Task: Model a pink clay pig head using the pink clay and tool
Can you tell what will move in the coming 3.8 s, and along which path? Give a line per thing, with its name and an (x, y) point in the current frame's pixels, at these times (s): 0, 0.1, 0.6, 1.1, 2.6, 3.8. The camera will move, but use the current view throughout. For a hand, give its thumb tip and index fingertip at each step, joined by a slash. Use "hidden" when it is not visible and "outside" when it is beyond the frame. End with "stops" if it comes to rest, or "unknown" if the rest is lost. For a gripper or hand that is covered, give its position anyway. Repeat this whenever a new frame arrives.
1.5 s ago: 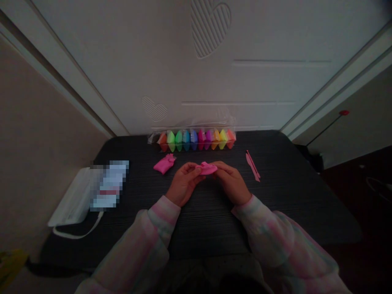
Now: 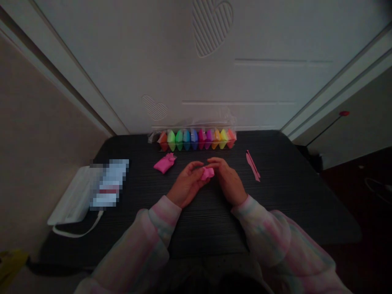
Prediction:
pink clay lump: (208, 173) (205, 174) (204, 174) (191, 178) (191, 174) hidden
left hand: (205, 170)/(203, 166) (204, 170)/(204, 164) (204, 170)/(203, 168) (193, 161)/(198, 169) (193, 160)/(198, 164) (202, 170)/(201, 161)
right hand: (217, 165)/(205, 169) (210, 170)/(203, 170) (206, 176)/(203, 168) (203, 181)/(198, 169) (210, 175)/(205, 168) (212, 174)/(206, 168)

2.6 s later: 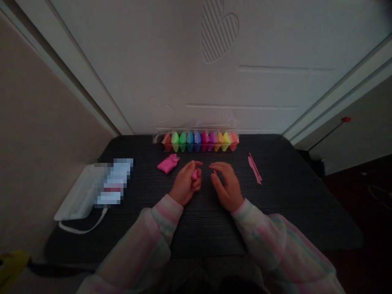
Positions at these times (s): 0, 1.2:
left hand: (197, 161)/(201, 165) (206, 171)/(205, 162)

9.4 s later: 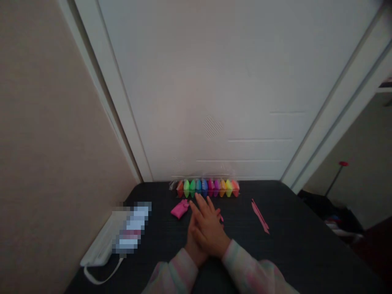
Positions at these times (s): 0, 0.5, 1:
left hand: (193, 213)/(201, 203) (190, 210)/(199, 199) (190, 206)/(206, 199)

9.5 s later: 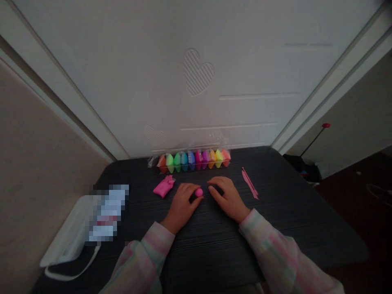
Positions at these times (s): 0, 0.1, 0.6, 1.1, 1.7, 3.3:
left hand: (202, 197)/(203, 189) (202, 197)/(202, 190) (202, 200)/(204, 191) (202, 198)/(201, 190) (198, 190)/(200, 186) (183, 184)/(204, 184)
right hand: (210, 189)/(207, 185) (206, 194)/(205, 188) (202, 198)/(203, 193) (207, 197)/(204, 189) (205, 195)/(203, 191) (167, 218)/(163, 189)

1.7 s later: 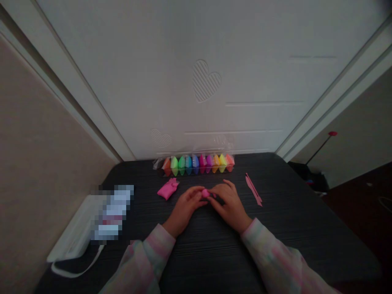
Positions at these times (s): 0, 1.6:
left hand: (202, 193)/(204, 189) (187, 186)/(209, 187)
right hand: (209, 199)/(206, 194) (171, 220)/(168, 191)

